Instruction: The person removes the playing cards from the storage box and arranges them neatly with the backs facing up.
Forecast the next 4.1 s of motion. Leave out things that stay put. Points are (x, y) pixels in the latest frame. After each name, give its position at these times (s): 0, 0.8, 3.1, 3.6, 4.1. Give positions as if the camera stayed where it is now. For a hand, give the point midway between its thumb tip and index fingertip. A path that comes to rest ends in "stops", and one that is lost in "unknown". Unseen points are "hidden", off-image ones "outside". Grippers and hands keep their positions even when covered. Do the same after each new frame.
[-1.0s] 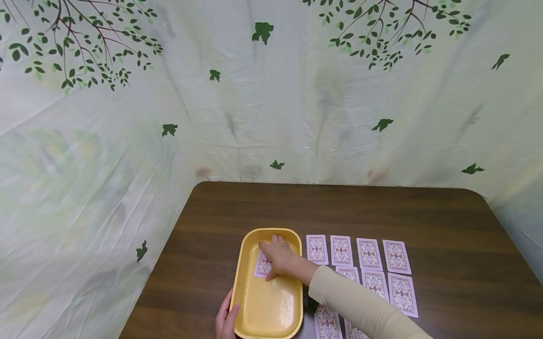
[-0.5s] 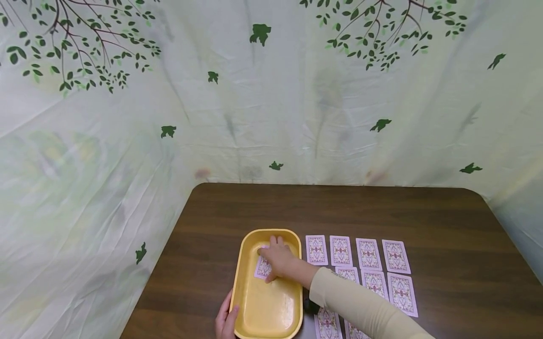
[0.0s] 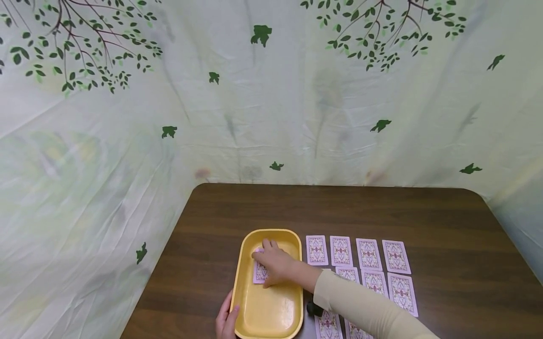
playing card with purple patterned back: (264, 266) (276, 252) hidden hidden hidden
right hand: (251, 272) (263, 256) unknown

